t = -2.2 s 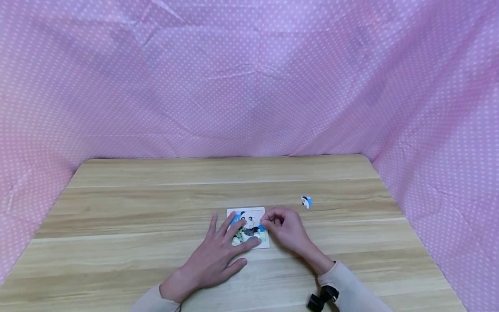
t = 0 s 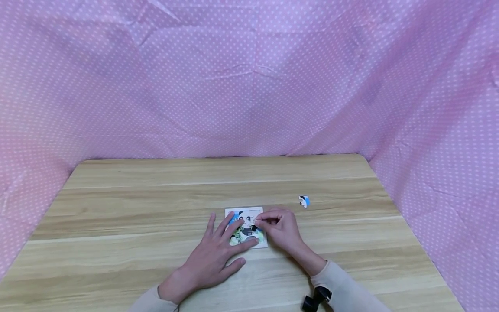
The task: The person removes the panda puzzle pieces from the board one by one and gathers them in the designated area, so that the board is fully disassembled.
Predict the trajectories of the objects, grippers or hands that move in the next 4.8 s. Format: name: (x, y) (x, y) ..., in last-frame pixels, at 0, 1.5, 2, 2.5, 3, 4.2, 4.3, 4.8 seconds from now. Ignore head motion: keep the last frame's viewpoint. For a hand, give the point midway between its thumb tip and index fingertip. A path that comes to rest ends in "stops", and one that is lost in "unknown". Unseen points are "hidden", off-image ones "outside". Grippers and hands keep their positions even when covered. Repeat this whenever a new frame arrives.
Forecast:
black, white and blue puzzle piece: (256, 227) (260, 228) (262, 225) (272, 219) (288, 214) (306, 216) stops
right hand: (253, 224) (261, 228) (264, 224) (274, 220) (289, 213) (307, 211) stops

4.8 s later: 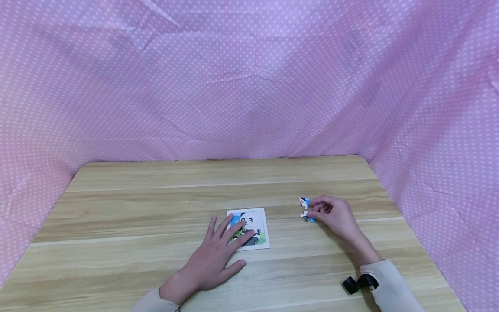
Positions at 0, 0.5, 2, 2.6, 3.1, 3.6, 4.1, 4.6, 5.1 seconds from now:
right hand: (308, 212) (310, 210) (312, 217) (304, 216) (282, 226) (266, 232) (259, 235) (257, 236) (257, 239)

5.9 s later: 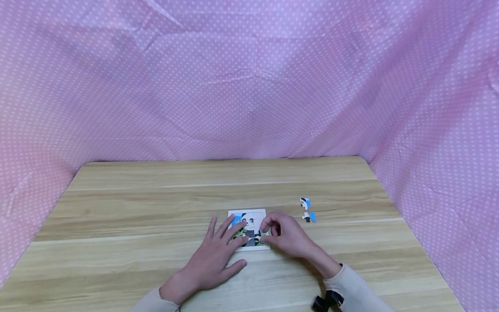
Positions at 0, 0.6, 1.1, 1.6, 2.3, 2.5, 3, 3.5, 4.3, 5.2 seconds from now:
green and black corner puzzle piece: (259, 238) (260, 237) (268, 237) (281, 234) (307, 228) (310, 229) (314, 231) stops
right hand: (259, 238) (259, 236) (269, 234) (284, 232) (309, 224) (312, 225) (315, 227) (315, 230) (315, 230) (298, 225)

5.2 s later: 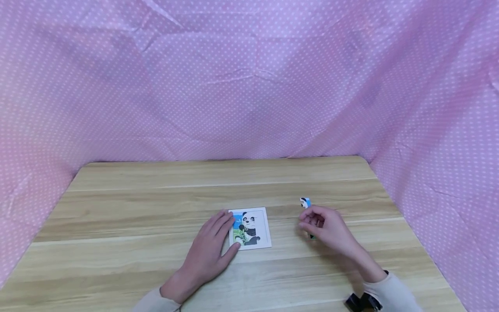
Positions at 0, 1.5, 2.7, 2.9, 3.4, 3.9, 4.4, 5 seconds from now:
white panda head puzzle piece: (249, 216) (249, 216) (249, 216) (249, 216) (248, 215) (249, 214) (257, 207) (276, 202)
left hand: (235, 233) (244, 242) stops
right hand: (299, 225) (258, 219) (254, 218) (254, 218) (254, 217) (255, 217) (264, 210) (284, 205)

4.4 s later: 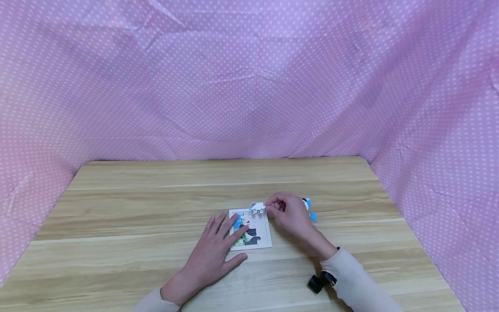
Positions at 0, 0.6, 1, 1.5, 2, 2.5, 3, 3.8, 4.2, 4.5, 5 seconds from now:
white panda head puzzle piece: (257, 207) (276, 202) (286, 200) (289, 200) stops
right hand: (264, 210) (285, 205) (293, 203) (298, 202) (299, 203) (299, 203) (299, 203) (294, 203) (286, 206) (278, 208) (262, 212)

